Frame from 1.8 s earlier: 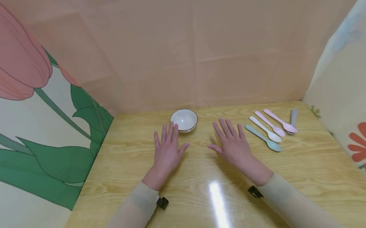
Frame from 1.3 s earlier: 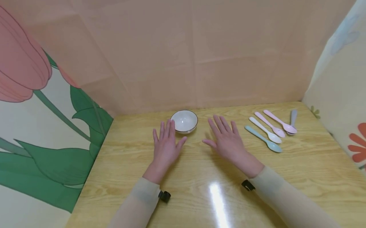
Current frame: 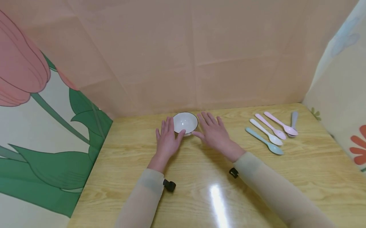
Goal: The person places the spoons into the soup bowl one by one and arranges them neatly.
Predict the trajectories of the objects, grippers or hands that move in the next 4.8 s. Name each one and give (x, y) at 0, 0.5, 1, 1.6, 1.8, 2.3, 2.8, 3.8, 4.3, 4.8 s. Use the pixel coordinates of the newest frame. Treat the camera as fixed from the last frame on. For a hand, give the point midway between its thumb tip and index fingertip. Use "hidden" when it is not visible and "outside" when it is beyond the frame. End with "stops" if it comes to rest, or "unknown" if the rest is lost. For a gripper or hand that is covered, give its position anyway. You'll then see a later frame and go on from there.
white bowl with dark rim: (185, 124) (185, 124) (185, 124) (188, 127) (190, 128) (195, 132) (200, 135) (205, 138) stops
right hand: (202, 124) (200, 125) (200, 127) (204, 131) (206, 132) (213, 136) (218, 140) (229, 141) (244, 133) (255, 130)

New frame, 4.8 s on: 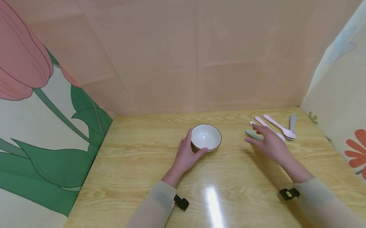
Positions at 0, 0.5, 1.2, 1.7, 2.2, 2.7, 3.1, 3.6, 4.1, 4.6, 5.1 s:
light blue spoon: (264, 143) (264, 143) (264, 143) (264, 143) (264, 144) (262, 144) (257, 141) (246, 136) (234, 131) (223, 126) (212, 124)
right hand: (255, 132) (264, 135) (266, 137) (264, 139) (265, 139) (263, 139) (259, 135) (250, 128) (240, 122) (228, 117) (217, 116)

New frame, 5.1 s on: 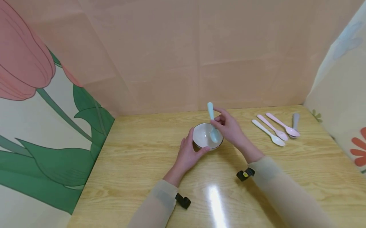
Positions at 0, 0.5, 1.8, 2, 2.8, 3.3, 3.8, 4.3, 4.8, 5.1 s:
light blue spoon: (213, 123) (205, 127) (202, 133) stops
right hand: (218, 115) (211, 119) (207, 124) (207, 125) (218, 120) (229, 118) (242, 116) (256, 114) (268, 117) (274, 121)

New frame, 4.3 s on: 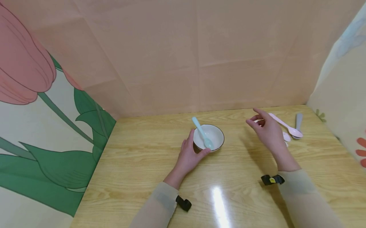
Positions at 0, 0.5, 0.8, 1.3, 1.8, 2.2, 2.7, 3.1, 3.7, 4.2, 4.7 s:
white spoon: (271, 134) (271, 134) (271, 134) (271, 134) (271, 134) (271, 134) (269, 134) (269, 135) (267, 134) (264, 132) (259, 131)
right hand: (257, 114) (269, 117) (275, 122) (277, 125) (276, 127) (276, 127) (274, 129) (274, 130) (272, 129) (269, 126) (263, 126)

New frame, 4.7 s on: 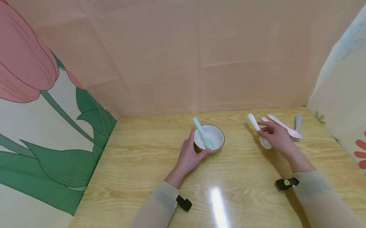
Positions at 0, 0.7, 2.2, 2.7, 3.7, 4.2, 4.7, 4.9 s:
white spoon: (260, 132) (252, 129) (222, 126) (211, 128) (207, 132) (206, 132) stops
right hand: (264, 127) (256, 124) (227, 120) (218, 122) (212, 125) stops

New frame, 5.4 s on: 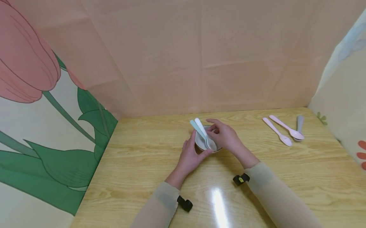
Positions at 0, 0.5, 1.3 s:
right hand: (214, 126) (224, 123) (248, 120)

